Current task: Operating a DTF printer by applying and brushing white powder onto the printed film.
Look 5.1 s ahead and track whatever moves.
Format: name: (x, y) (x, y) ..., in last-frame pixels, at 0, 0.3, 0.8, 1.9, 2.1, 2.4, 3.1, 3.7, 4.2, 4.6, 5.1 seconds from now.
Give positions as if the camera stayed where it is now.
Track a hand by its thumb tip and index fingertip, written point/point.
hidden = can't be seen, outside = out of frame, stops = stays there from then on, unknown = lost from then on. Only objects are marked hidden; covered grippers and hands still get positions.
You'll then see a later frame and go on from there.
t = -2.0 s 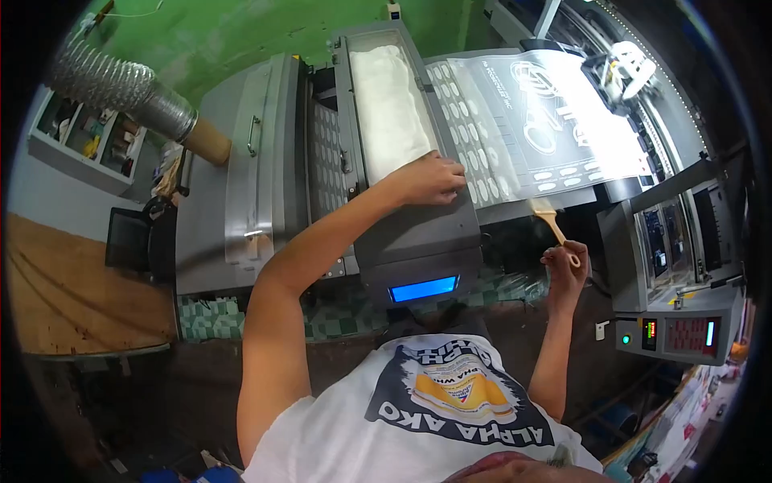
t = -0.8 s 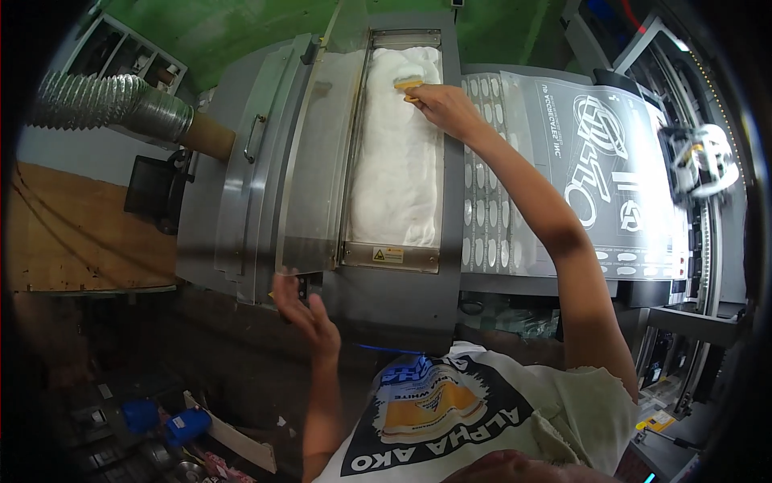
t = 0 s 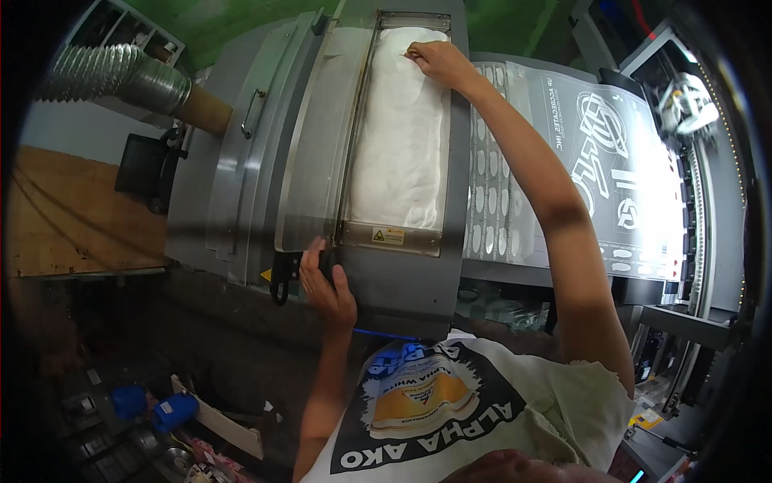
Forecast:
yellow-handled paintbrush: (411, 54) (412, 99) (406, 171) (455, 153) (460, 150) (452, 154) (427, 177) (402, 159) (448, 167) (449, 178) (450, 184)
left hand: (337, 265)/(317, 244) (342, 262)/(321, 241) (344, 255)/(316, 228) stops
right hand: (412, 55)/(409, 53) (414, 102)/(411, 97) (419, 190)/(412, 175) (490, 170)/(482, 159) (493, 170)/(483, 158) (487, 172)/(475, 160) (464, 200)/(449, 188) (420, 168)/(414, 154) (486, 177)/(476, 166) (483, 192)/(472, 182) (483, 199)/(473, 187)

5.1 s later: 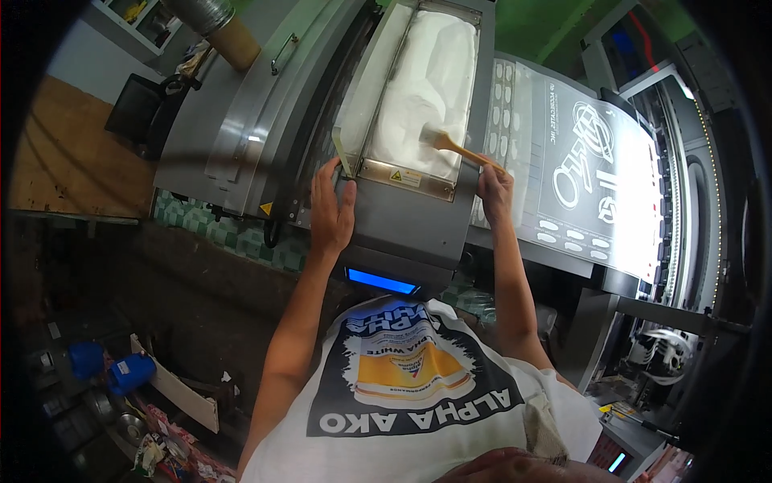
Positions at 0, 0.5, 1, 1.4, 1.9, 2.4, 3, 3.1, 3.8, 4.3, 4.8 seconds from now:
yellow-handled paintbrush: (458, 149) (460, 148) (471, 144) (507, 132) (504, 135) (507, 136) (495, 135) (489, 134) (514, 98) (494, 135) (507, 146)
right hand: (486, 165)/(478, 155) (490, 164)/(477, 156) (507, 148)/(495, 141) (541, 136)/(528, 132) (537, 134)/(525, 134) (538, 135)/(529, 135) (532, 117)/(520, 120) (522, 118)/(510, 122) (548, 90)/(533, 93) (518, 104)/(506, 119) (537, 122)/(523, 132)

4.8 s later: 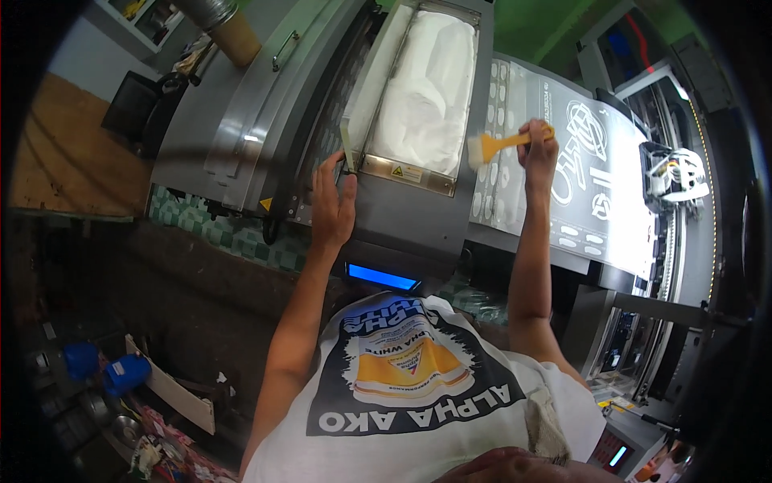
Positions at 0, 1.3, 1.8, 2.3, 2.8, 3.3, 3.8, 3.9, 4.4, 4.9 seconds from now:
yellow-handled paintbrush: (504, 142) (414, 150) (407, 140) (398, 135) (433, 148) (453, 164) (456, 163) (458, 155) (467, 131) (483, 109)
right hand: (533, 119)/(520, 129) (412, 128)/(421, 138) (406, 101)/(409, 118) (401, 100)/(403, 119) (436, 114)/(438, 129) (458, 131)/(460, 144) (454, 136)/(459, 147) (458, 135)/(461, 144) (472, 97)/(480, 110) (474, 90)/(483, 97)

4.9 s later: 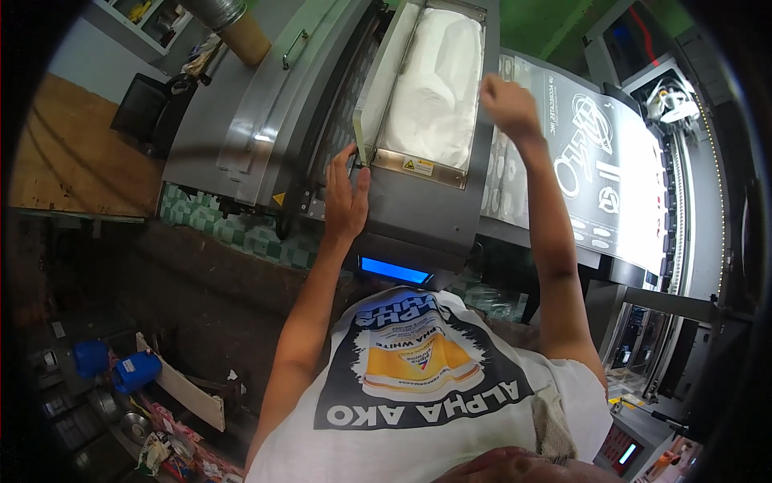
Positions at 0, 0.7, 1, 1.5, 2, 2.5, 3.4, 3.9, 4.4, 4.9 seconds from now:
yellow-handled paintbrush: (485, 101) (469, 73) (455, 65) (488, 44) (480, 27) (471, 157) (446, 141) (414, 149) (397, 147) (391, 147)
left hand: (365, 169)/(351, 149) (363, 170)/(348, 149) (366, 170)/(348, 148) (366, 175)/(344, 151) (365, 174)/(345, 151) (357, 170)/(349, 148) (351, 169)/(351, 147) (345, 169)/(342, 148) stops
right hand: (475, 83)/(484, 91) (464, 49)/(467, 55) (454, 56)/(466, 60) (490, 24)/(495, 31) (476, 23)/(486, 25) (456, 172)/(461, 171) (461, 125)/(456, 135) (431, 140)/(423, 143) (407, 154)/(402, 143) (413, 177)/(409, 159)

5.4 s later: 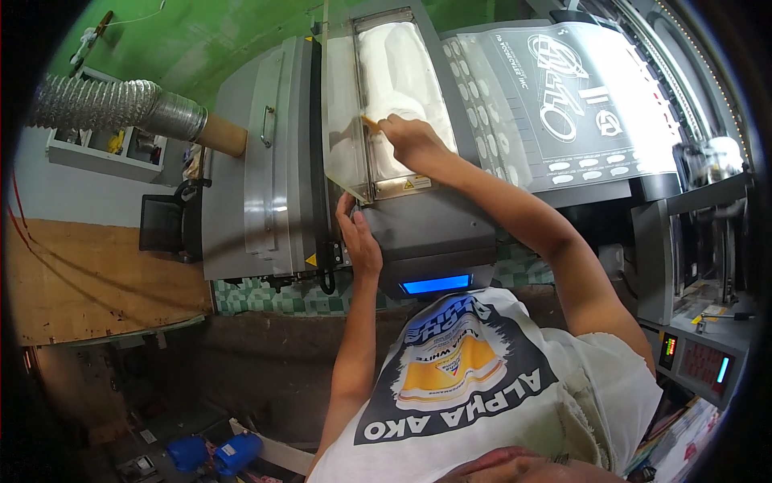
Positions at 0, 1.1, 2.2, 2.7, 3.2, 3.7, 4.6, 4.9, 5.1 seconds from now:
yellow-handled paintbrush: (373, 124) (362, 48) (380, 45) (383, 88) (411, 139) (431, 110) (394, 31) (396, 23) (414, 19)
left hand: (355, 212)/(348, 194) (364, 216)/(347, 202) (372, 213)/(350, 197) (373, 210)/(354, 191) (379, 206)/(362, 188) stops
right hand: (397, 140)/(386, 131) (372, 56)/(371, 51) (380, 45)/(388, 43) (393, 90)/(401, 87) (422, 148)/(435, 144) (444, 103)/(434, 100) (404, 20)/(398, 24) (404, 19)/(403, 17) (416, 18)/(421, 15)

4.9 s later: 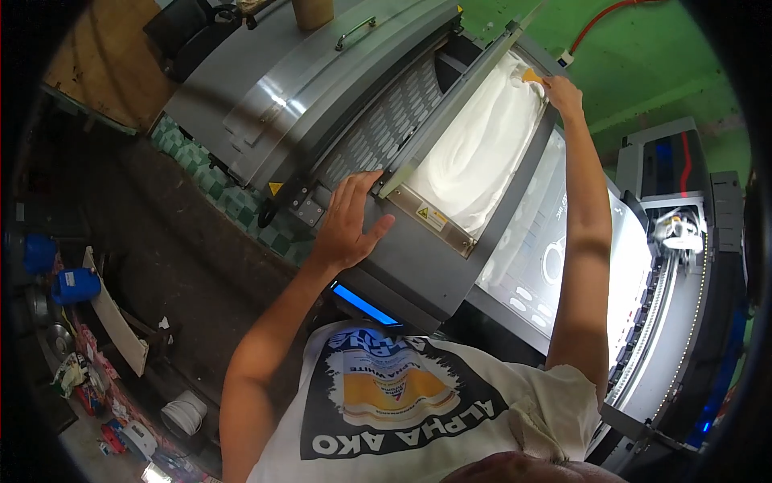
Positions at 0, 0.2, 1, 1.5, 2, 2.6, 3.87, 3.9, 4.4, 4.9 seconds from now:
yellow-handled paintbrush: (533, 77) (548, 90) (524, 144) (490, 187) (464, 200) (453, 202) (524, 143) (523, 143) (524, 147) (502, 176)
left hand: (393, 218)/(377, 173) (394, 217)/(381, 173) (395, 213)/(391, 175) (396, 214)/(393, 176) (394, 211)/(392, 175) (387, 205)/(384, 171) (375, 205)/(364, 168) stops
right hand: (543, 83)/(543, 80) (551, 93)/(555, 93) (523, 141)/(531, 148) (492, 203)/(499, 210) (473, 226)/(473, 227) (452, 226)/(456, 232) (530, 177)/(527, 154) (532, 178)/(528, 154) (533, 180)/(533, 155) (529, 189)/(520, 172)

